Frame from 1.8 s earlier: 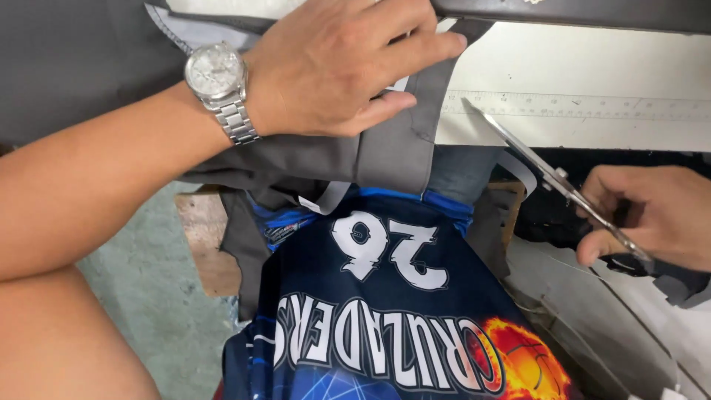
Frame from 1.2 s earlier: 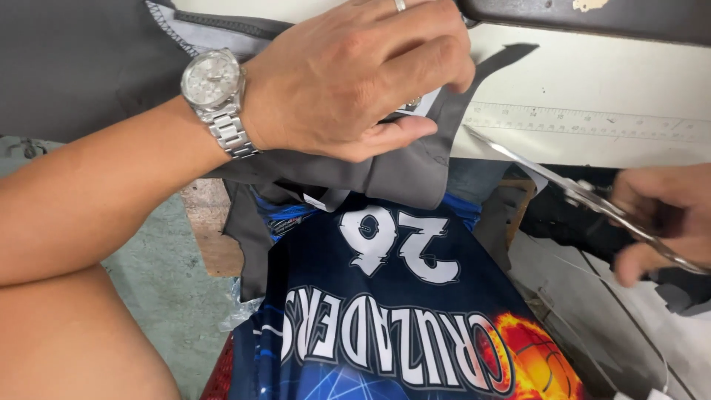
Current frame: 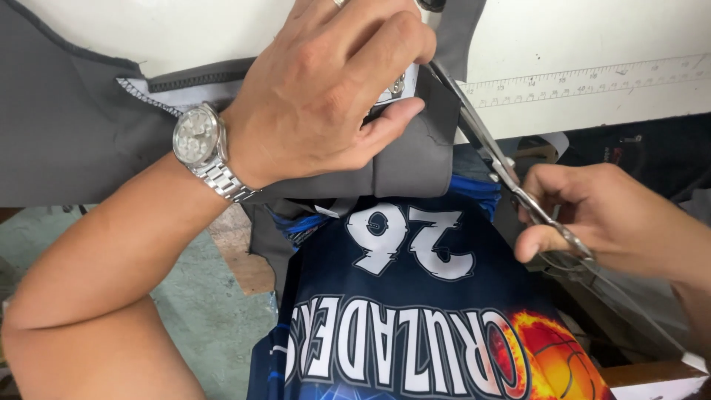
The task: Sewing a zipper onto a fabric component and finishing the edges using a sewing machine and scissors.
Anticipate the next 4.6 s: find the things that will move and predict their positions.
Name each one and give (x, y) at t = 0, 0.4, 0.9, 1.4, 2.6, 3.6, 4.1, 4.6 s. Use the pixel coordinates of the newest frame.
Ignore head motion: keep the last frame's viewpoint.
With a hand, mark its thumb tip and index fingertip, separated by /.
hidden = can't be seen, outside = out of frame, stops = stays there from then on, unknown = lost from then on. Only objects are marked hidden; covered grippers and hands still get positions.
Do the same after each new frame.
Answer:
dark gray fabric garment with zipper: (256, 144) (240, 131) (243, 156) (318, 233) (641, 268) (530, 214) (658, 285) (643, 268)
large metal scissors: (505, 172) (453, 180) (572, 136) outside hidden hidden hidden hidden
small gray fabric scrap: (459, 28) (462, 38) (466, 20) (465, 1) hidden hidden hidden hidden
left hand: (416, 97)/(414, 58) (420, 84)/(410, 55) (393, 103)/(391, 19) (412, 180)/(357, 181) (655, 232)/(575, 223) (547, 289)/(526, 288) (622, 284)/(634, 257) (605, 271)/(609, 245)
right hand: (514, 254)/(536, 233) (440, 256)/(474, 241) unknown

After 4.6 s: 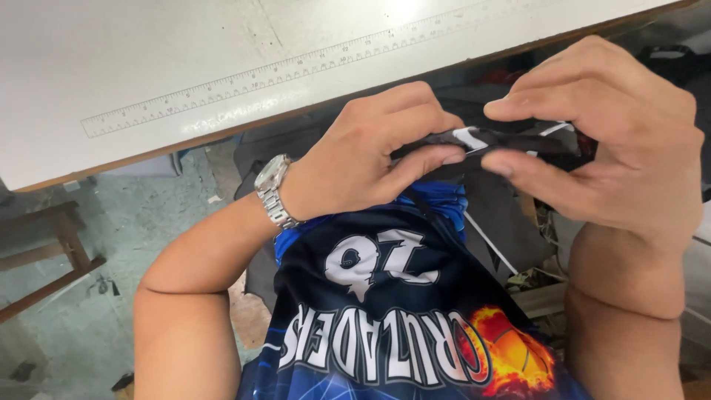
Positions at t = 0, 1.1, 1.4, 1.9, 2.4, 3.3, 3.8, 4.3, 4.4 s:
dark gray fabric garment with zipper: (494, 144) (441, 158) (422, 175) (425, 183) (414, 183) (423, 177) (402, 174) (404, 181) (403, 188)
left hand: (459, 154)/(464, 136) (394, 116)/(361, 136) (396, 128)/(381, 143) (405, 139)/(409, 117) (403, 128)/(396, 121) (405, 125)/(408, 108) (384, 108)/(393, 95) (377, 173)/(391, 126) (375, 215)/(403, 163)
right hand: (483, 153)/(493, 107) (564, 127)/(563, 101) (412, 123)/(413, 100) (418, 125)/(418, 128) (410, 122)/(411, 110) (419, 89)/(412, 94) (394, 137)/(395, 93) (392, 184)/(409, 169) (400, 217)/(418, 202)

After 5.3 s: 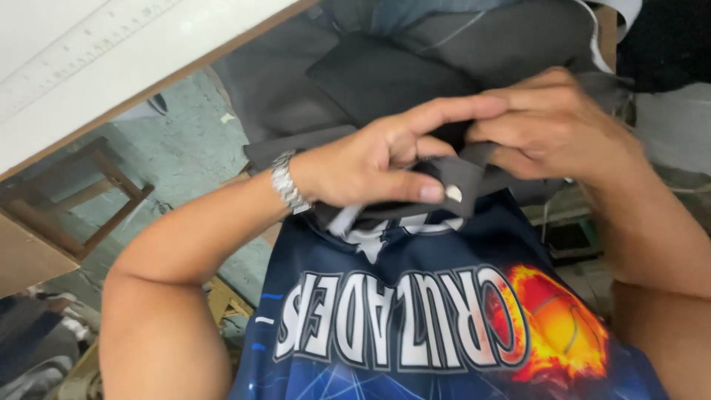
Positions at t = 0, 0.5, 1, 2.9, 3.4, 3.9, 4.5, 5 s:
dark gray fabric garment with zipper: (433, 133) (427, 119) (434, 153) (428, 99) (455, 105) (475, 97) (576, 12) outside
left hand: (442, 196)/(492, 101) (361, 188)/(345, 47) (402, 121)/(406, 104) (358, 47)/(383, 28) (394, 30)/(427, 19) (414, 43)/(455, 17) outside outside
right hand: (471, 133)/(478, 141) (470, 156)/(491, 143) (450, 120)/(456, 103) unknown

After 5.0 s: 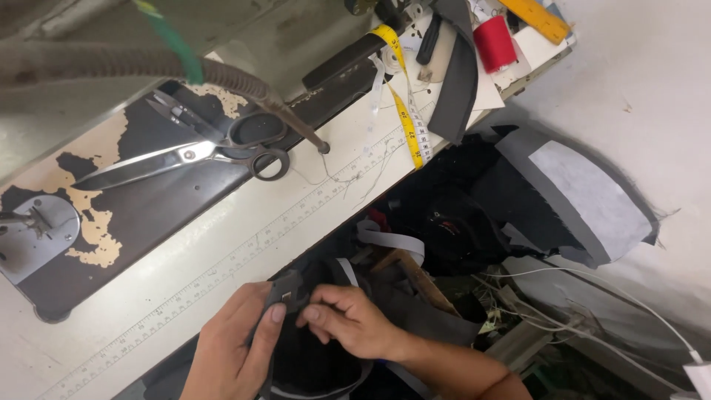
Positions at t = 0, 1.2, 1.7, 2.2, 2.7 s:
dark gray fabric garment with zipper: (311, 333) (303, 371) (290, 371) outside outside
left hand: (279, 308)/(290, 308) (256, 320)/(290, 293) (249, 334)/(269, 302) outside/(215, 357) outside
right hand: (304, 313)/(301, 325) (290, 334)/(293, 346) (291, 334)/(306, 342) (251, 384)/(266, 382) outside

